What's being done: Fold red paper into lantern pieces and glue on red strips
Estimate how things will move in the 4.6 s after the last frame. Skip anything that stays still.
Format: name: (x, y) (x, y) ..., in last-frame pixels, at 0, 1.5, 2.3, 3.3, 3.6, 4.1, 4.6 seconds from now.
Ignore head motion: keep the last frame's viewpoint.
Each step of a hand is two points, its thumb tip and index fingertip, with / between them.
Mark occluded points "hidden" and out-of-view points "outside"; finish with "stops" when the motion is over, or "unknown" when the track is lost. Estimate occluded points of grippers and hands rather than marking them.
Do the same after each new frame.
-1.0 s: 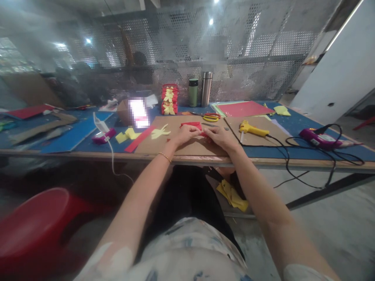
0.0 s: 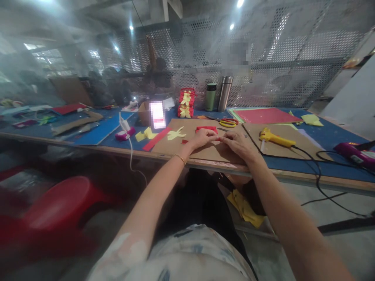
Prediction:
left hand: (223, 138)/(216, 143) (215, 137)/(211, 142) (214, 140)/(209, 144) (211, 138)/(208, 144) (210, 137)/(209, 142) (208, 136)/(206, 143) (214, 137)/(213, 142)
right hand: (219, 138)/(224, 145) (221, 137)/(220, 141) (221, 140)/(218, 143) (221, 140)/(218, 143) (223, 140)/(218, 142) (223, 140)/(219, 142) (216, 140)/(215, 144)

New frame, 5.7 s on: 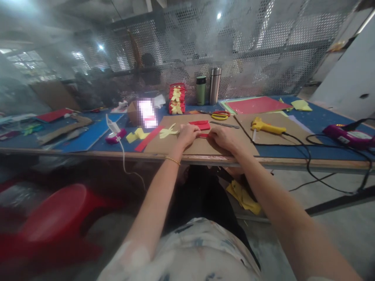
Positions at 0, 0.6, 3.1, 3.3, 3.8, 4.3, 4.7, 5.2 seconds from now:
left hand: (200, 132)/(200, 138) (196, 133)/(197, 137) (192, 134)/(193, 138) (191, 136)/(192, 139) (194, 137)/(194, 143) (193, 137)/(194, 142) (193, 134)/(189, 142) (192, 136)/(191, 142)
right hand: (212, 134)/(210, 138) (213, 134)/(210, 138) (212, 134)/(211, 138) (211, 136)/(211, 141) (201, 138)/(199, 141) stops

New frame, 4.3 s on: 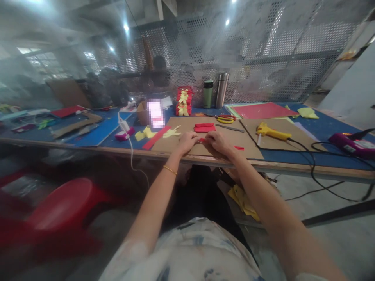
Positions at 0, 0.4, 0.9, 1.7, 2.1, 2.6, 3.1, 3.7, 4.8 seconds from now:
narrow red paper strip: (202, 140) (203, 139) (201, 139) (201, 140) (204, 138) (203, 139) (200, 139) (202, 136) (203, 132)
left hand: (199, 139)/(199, 144) (198, 135)/(195, 143) (197, 137)/(196, 143) (197, 137)/(196, 142) (199, 137)/(201, 138) (196, 140)/(195, 144) (189, 140)/(188, 145) (189, 140)/(188, 144) (188, 135)/(186, 139)
right hand: (207, 139)/(204, 142) (207, 138)/(204, 141) (207, 139)/(204, 142) (205, 138)/(203, 142) (208, 139)/(205, 142) (208, 138)/(207, 142) (211, 136)/(212, 140) (214, 130)/(216, 136) (223, 123)/(225, 131)

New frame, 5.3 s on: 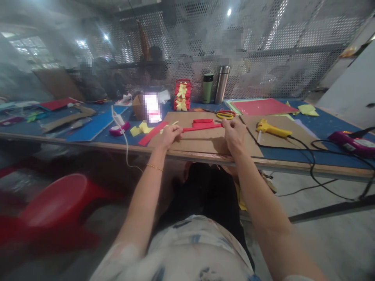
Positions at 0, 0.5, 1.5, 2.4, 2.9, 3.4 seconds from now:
narrow red paper strip: (202, 128) (202, 139) stops
left hand: (184, 129)/(181, 136) (184, 137)/(182, 141) (195, 143)/(200, 141) (198, 142)/(206, 139) (195, 143)/(201, 139) (195, 144)/(201, 138)
right hand: (224, 118)/(225, 128) (220, 135)/(223, 139) (212, 138)/(213, 142) (208, 142)/(210, 145) stops

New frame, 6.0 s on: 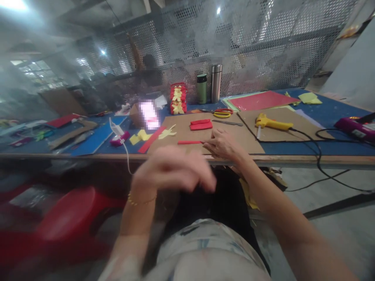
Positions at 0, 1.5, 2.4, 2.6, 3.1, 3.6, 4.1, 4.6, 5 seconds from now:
narrow red paper strip: (199, 142) (208, 141) (205, 140) stops
yellow hot glue gun: (270, 123) (270, 123) (270, 123) (270, 123) (267, 119) (270, 119) (250, 135) (243, 138) (246, 137)
left hand: (205, 155)/(208, 152) (204, 152)/(199, 140) (216, 147)/(211, 140) (216, 148)/(211, 140) (213, 139)/(209, 141) (212, 137)/(212, 139) stops
right hand: (203, 144)/(204, 145) (217, 145)/(219, 145) (215, 144)/(216, 147) (221, 146)/(216, 148) (269, 122)/(268, 122) (265, 121)/(265, 125) (251, 138)/(249, 148) (241, 140)/(243, 148) (245, 139)/(247, 148)

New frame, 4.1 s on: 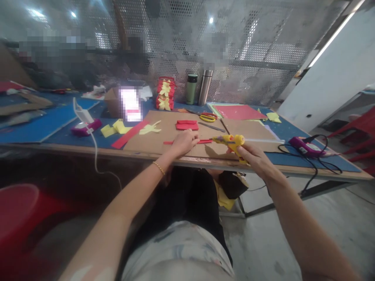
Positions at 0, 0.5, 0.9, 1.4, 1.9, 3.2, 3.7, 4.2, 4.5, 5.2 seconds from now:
narrow red paper strip: (189, 142) (188, 142) (188, 142) (189, 143) (189, 142) (192, 143) (182, 144) (181, 144) (178, 144) (169, 145)
yellow hot glue gun: (233, 143) (226, 144) (230, 144) (233, 143) (233, 143) (218, 142) (210, 142) (208, 141) (195, 142) (188, 143)
left hand: (198, 140)/(196, 143) (197, 140)/(197, 143) (197, 140)/(197, 143) (198, 140)/(197, 143) (198, 140)/(197, 143) (187, 144)/(192, 144) (173, 144)/(175, 147) (173, 143)/(175, 147) (172, 143)/(176, 146) (162, 144)/(170, 144)
right hand: (234, 146)/(229, 155) (225, 146)/(224, 154) (228, 146)/(228, 154) (232, 146)/(231, 153) (233, 145)/(232, 154) (217, 143)/(219, 152) (209, 143)/(213, 153) (207, 144)/(211, 154) (195, 143)/(202, 153) (188, 145)/(195, 153)

